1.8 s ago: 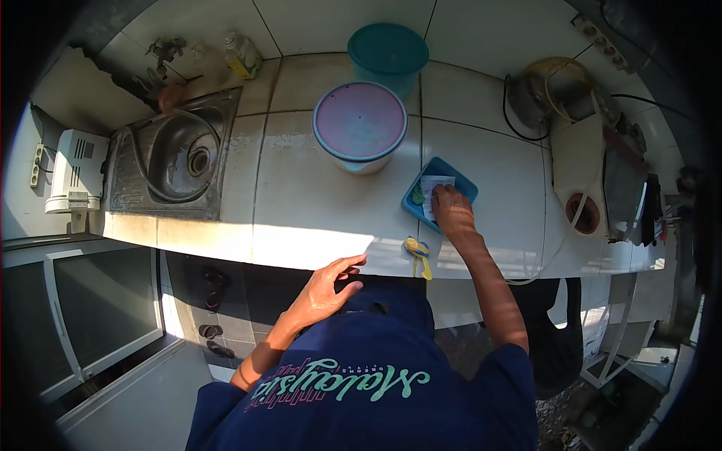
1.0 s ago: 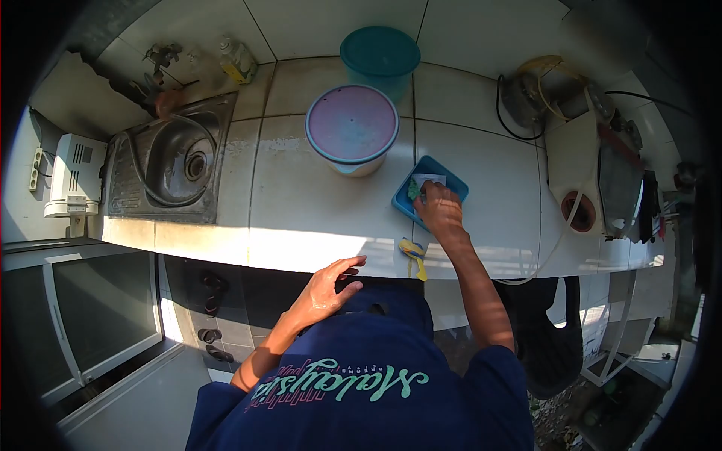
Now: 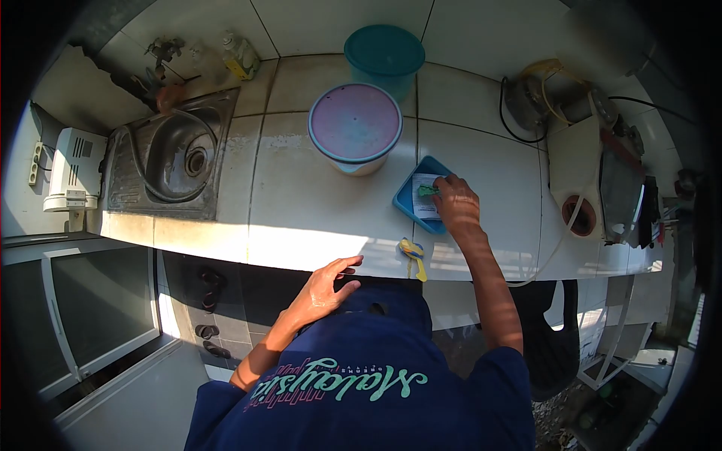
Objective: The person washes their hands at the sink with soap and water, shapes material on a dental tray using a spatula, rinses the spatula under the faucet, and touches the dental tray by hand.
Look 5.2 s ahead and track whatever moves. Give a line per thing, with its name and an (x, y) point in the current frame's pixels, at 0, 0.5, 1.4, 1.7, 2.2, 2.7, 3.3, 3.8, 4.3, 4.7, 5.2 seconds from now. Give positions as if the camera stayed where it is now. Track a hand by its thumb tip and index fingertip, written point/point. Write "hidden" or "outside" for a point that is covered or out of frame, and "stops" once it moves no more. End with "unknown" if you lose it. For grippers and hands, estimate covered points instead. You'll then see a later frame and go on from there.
left hand: (359, 285)/(360, 258) (353, 285)/(355, 259) (327, 288)/(328, 266) (301, 271)/(304, 250) (144, 141)/(151, 131) (145, 52)/(147, 44) (151, 52)/(151, 52) (150, 56)/(148, 52) (164, 97)/(166, 96) (172, 94)/(176, 92) (167, 92)/(173, 96)
right hand: (436, 200)/(437, 187) (469, 200)/(475, 187) (464, 205)/(471, 196) (364, 231)/(362, 218) (221, 213)/(222, 204) (171, 140)/(176, 140) (177, 84)/(176, 83) (180, 87)/(180, 84) (178, 89)/(180, 84) (175, 90)/(180, 78) (176, 88)/(175, 88)

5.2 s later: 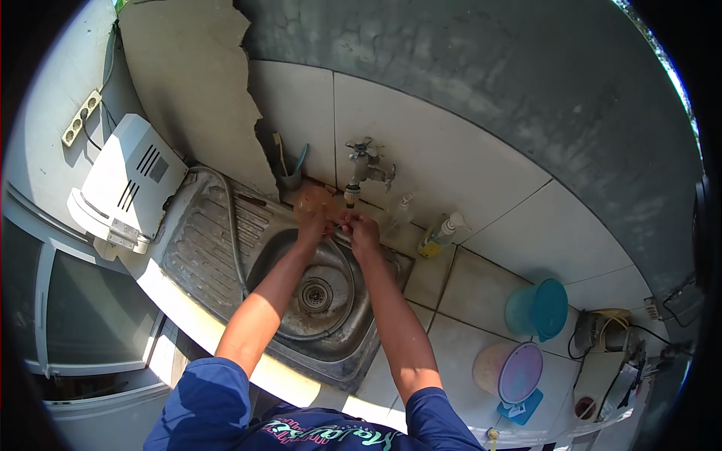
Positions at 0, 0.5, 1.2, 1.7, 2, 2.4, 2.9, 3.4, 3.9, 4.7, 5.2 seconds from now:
left hand: (329, 208)/(334, 219) (370, 225)/(368, 225) (433, 236)/(454, 218) (428, 237)/(434, 220) (357, 279)/(372, 271) (328, 274)/(337, 262) (350, 217)/(348, 215) (346, 195)/(354, 197) (353, 210)/(349, 196) (355, 201)/(359, 193) (350, 214)/(350, 200)
right hand: (345, 213)/(342, 210) (409, 238)/(405, 237) (481, 232)/(469, 225) (472, 255)/(460, 246) (357, 289)/(363, 273) (327, 279)/(327, 265) (352, 205)/(340, 200) (363, 202)/(349, 192) (361, 210)/(347, 203) (356, 210)/(343, 210) (348, 207)/(345, 210)

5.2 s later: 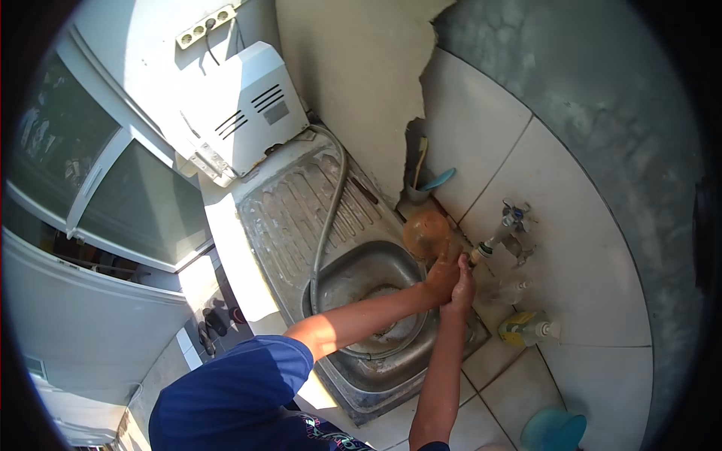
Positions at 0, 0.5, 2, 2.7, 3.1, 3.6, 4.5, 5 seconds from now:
left hand: (459, 261)/(467, 248) (449, 268)/(447, 242) (439, 236)/(460, 247) (460, 265)/(456, 261) (469, 259)/(466, 254) (461, 252)/(467, 252) (438, 301)/(451, 273) (450, 260)/(459, 262)
right hand: (464, 256)/(457, 255) (444, 264)/(450, 245) (469, 246)/(459, 239) (471, 255)/(457, 250) (443, 287)/(459, 266) (471, 257)/(456, 253) (448, 263)/(444, 259) (460, 255)/(453, 265)

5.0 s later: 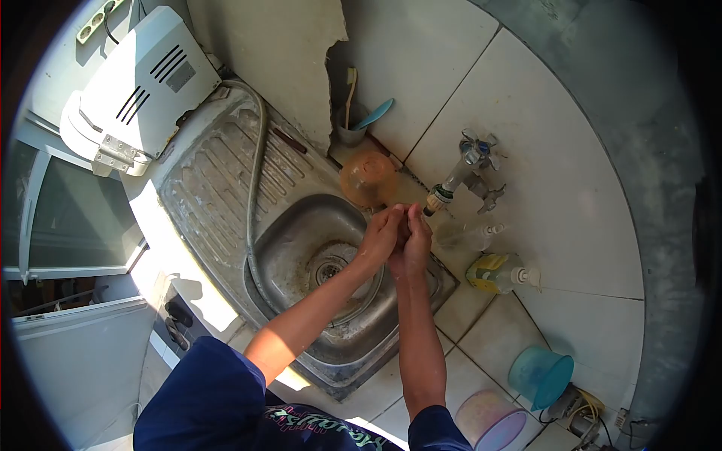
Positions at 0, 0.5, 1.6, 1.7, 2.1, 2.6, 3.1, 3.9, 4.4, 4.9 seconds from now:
left hand: (401, 208)/(411, 209) (404, 247)/(422, 247) (427, 220)/(429, 215) (399, 229)/(412, 216) (443, 182)/(442, 147) (483, 162)/(464, 133) (483, 156)/(458, 132) (411, 194)/(415, 200) (414, 228)/(419, 218) (375, 222)/(397, 214)
right hand: (412, 202)/(405, 215) (381, 122)/(385, 142) (424, 272)/(419, 259) (414, 265)/(412, 254) (388, 224)/(386, 214) (410, 212)/(405, 209) (408, 218)/(406, 220) (429, 239)/(428, 223) (401, 292)/(398, 282) (404, 224)/(402, 216)

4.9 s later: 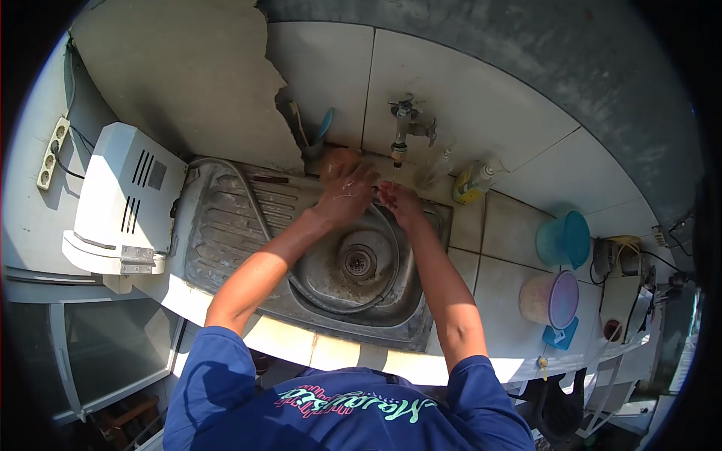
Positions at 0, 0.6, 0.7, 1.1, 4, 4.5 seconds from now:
metal faucet cross handle: (404, 107) (404, 107) (404, 107) (404, 107) (388, 108) (400, 105)
left hand: (367, 192)/(377, 177) (360, 164)/(366, 149) (374, 161)/(377, 146) (371, 173)/(370, 172) (390, 115)/(382, 94) (358, 242)/(366, 225)
right hand: (386, 188)/(382, 184) (384, 178)/(394, 182) (385, 178)/(394, 185) (381, 179)/(379, 182) (352, 312)/(357, 300) (456, 400)/(457, 386)

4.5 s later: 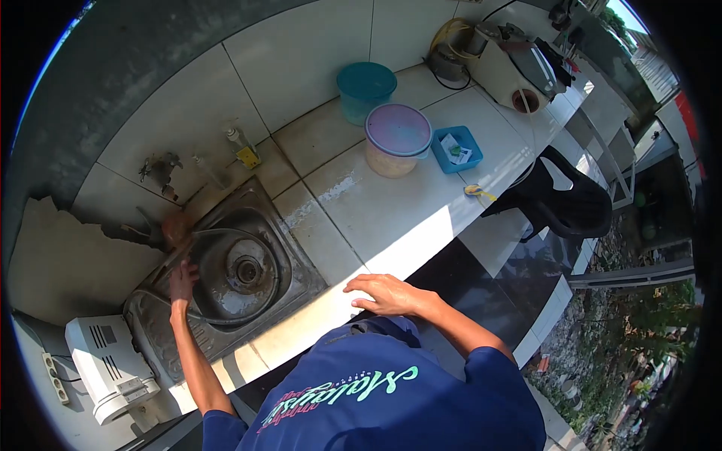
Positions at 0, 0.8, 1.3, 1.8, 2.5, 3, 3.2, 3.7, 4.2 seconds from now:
yellow dental impression tray: (477, 192) (477, 192) (477, 192) (477, 192) (463, 211) (429, 233) stops
left hand: (176, 263)/(185, 248) (376, 271)/(373, 256) (386, 277)/(383, 270) (410, 278)/(403, 276) (395, 308)/(382, 315) (374, 319)/(370, 327) stops
right hand: (356, 304)/(351, 291) (457, 299)/(457, 292) (486, 294)/(484, 295) (497, 198)/(491, 203) (475, 221)/(472, 221) (446, 242)/(442, 240) stops

